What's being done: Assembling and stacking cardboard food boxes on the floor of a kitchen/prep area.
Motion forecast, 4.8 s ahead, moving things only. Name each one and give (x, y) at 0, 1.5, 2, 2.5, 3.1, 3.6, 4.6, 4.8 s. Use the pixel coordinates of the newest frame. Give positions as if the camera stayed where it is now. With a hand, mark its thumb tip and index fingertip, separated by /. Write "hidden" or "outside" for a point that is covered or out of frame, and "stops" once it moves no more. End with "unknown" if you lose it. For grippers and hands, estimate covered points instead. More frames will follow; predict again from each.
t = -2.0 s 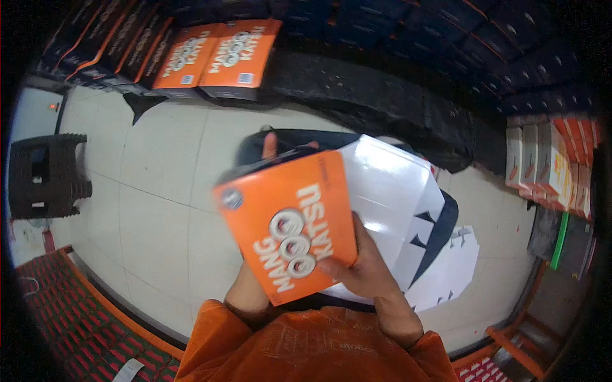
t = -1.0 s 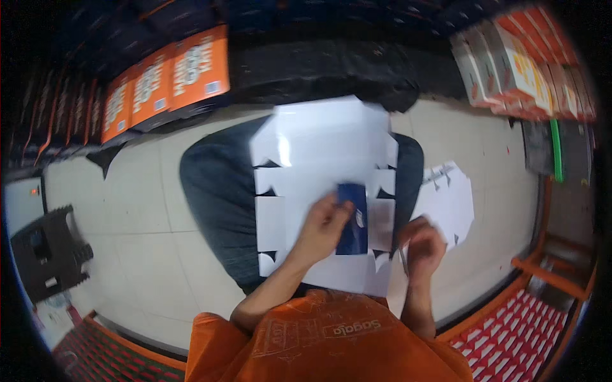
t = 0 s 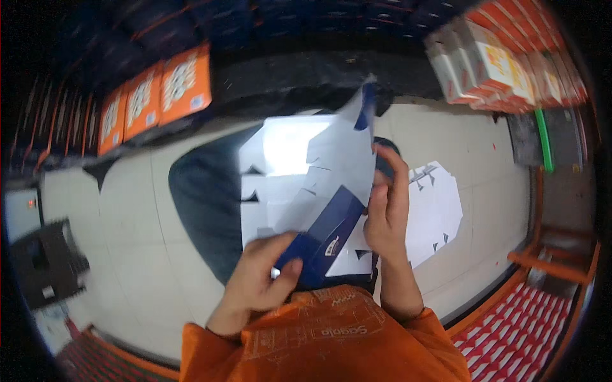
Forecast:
orange and navy Mang Katsu box: (330, 196) (282, 191) (281, 207) (281, 208) (284, 226) (286, 240) (236, 67) (236, 67)
orange and navy Mang Katsu box: hidden hidden (295, 162) (295, 162) (295, 162) (295, 162) (306, 196) (329, 175)
left hand: (298, 257)/(303, 241) (277, 212)/(280, 194) (293, 218)/(293, 197) (299, 233)/(301, 207) (284, 273)/(276, 183) (286, 279)/(299, 192) (339, 224)/(342, 221) (358, 224)/(358, 210)
right hand: (352, 204)/(360, 176) (304, 273)/(314, 243) (308, 230)/(300, 192) (325, 241)/(297, 191) (308, 276)/(304, 217) (338, 243)/(320, 213) (394, 217)/(392, 216) (375, 275)/(384, 266)

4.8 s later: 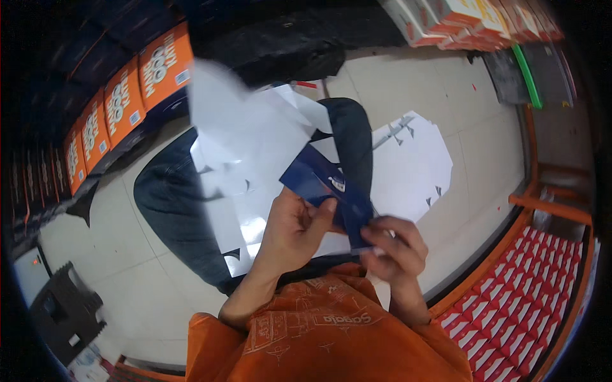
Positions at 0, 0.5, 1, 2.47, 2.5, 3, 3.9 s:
orange and navy Mang Katsu box: (282, 153) (328, 182) (256, 200) (239, 205) (239, 204) (228, 196) (216, 218)
left hand: (323, 200)/(320, 185) (298, 250)/(294, 242) (242, 278)/(240, 259) (254, 201)/(242, 176) (251, 197)/(239, 172) (207, 270)/(219, 207) (250, 261)/(224, 172)
right hand: (356, 253)/(362, 242) (382, 190)/(383, 168) (320, 252)/(301, 160) (289, 223)/(282, 197) (290, 224)/(278, 195) (287, 216)/(270, 157) (280, 204)/(266, 180)

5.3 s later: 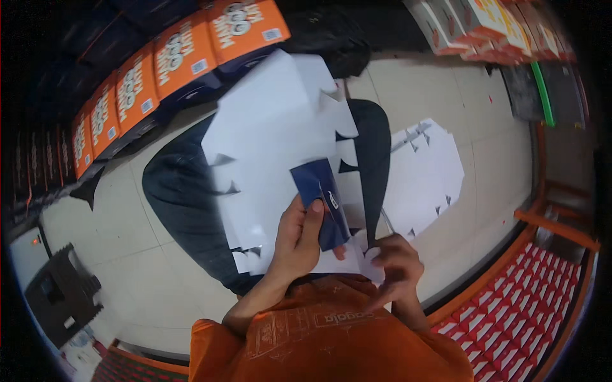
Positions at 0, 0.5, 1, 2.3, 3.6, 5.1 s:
orange and navy Mang Katsu box: (282, 158) (291, 176) (261, 226) (236, 214) (225, 221) (308, 7)
orange and navy Mang Katsu box: hidden hidden hidden hidden (282, 146) (285, 174)
left hand: (325, 207)/(329, 207) (369, 244)/(360, 213) (262, 256)/(253, 265) (274, 237)/(273, 224) (182, 281)/(190, 214) (331, 205)/(331, 199)
right hand: (373, 283)/(382, 252) (379, 237)/(387, 230) (302, 239)/(307, 215) (300, 266)/(300, 236) (297, 218)/(300, 189) (369, 29)/(367, 35)

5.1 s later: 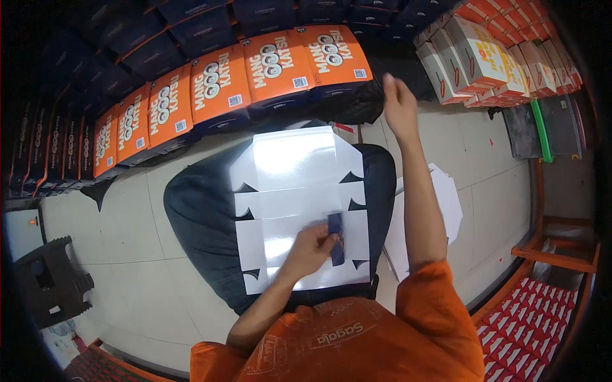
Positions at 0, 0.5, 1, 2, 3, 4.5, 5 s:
orange and navy Mang Katsu box: (299, 208) (296, 218) (285, 195) (273, 234) (261, 230) (266, 248) (283, 263)
left hand: (339, 239)/(340, 234) (330, 253)/(323, 228) (347, 245)/(328, 210) (286, 312)/(283, 269) (255, 247)/(261, 224) (253, 282)/(258, 218) (276, 298)/(300, 218)
right hand: (386, 82)/(383, 86) (355, 284)/(363, 264) (356, 252)/(366, 238) (319, 288)/(298, 228) (306, 303)/(308, 271) (299, 255)/(298, 216) (333, 262)/(307, 239)

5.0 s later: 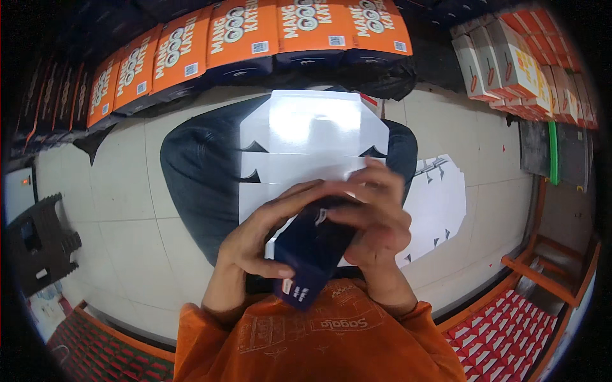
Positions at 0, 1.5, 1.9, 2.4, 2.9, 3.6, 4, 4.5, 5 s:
orange and navy Mang Katsu box: (314, 244) (426, 33) stops
orange and navy Mang Katsu box: (311, 162) (333, 187) (381, 180) (297, 234) (313, 224) (273, 203) (294, 203) (309, 186) (298, 227)
left hand: (284, 279)/(321, 188) (348, 222)/(320, 181) (341, 275)/(339, 248) (274, 265)/(264, 260) (304, 259)/(305, 253) (252, 220)/(264, 196) (297, 194)/(294, 170) (205, 231)/(239, 174) (285, 274)/(291, 170)
right hand: (362, 245)/(329, 214) (377, 257)/(391, 243) (386, 235)/(401, 203) (335, 277)/(330, 226) (355, 290)/(367, 264) (305, 284)/(315, 249) (327, 221)/(332, 187) (351, 213)/(362, 151) (316, 265)/(324, 202)

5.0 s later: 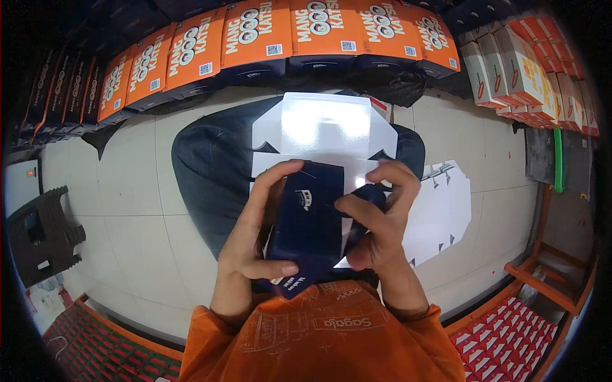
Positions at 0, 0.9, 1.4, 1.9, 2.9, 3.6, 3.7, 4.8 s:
orange and navy Mang Katsu box: (311, 224) (474, 46) (470, 54) stops
orange and navy Mang Katsu box: (323, 153) (323, 153) (341, 180) (331, 176) (310, 178) (297, 172) (350, 171) (274, 251)
white and yellow food box: (518, 67) (518, 67) (518, 67) (503, 56) (479, 44) (508, 73) stops
left hand: (295, 271)/(304, 170) (381, 218)/(369, 175) (358, 217)/(352, 220) (325, 208)/(330, 202) (293, 206)/(301, 194) (285, 204)/(269, 171) (322, 200)/(307, 168) (290, 256)/(287, 259)
right hand: (326, 264)/(335, 202) (476, 67)/(491, 70) (474, 89)/(469, 100) (482, 82)/(490, 85) (503, 67)/(527, 72) (450, 214)/(461, 179) (407, 242)/(411, 224) (329, 276)/(329, 239)

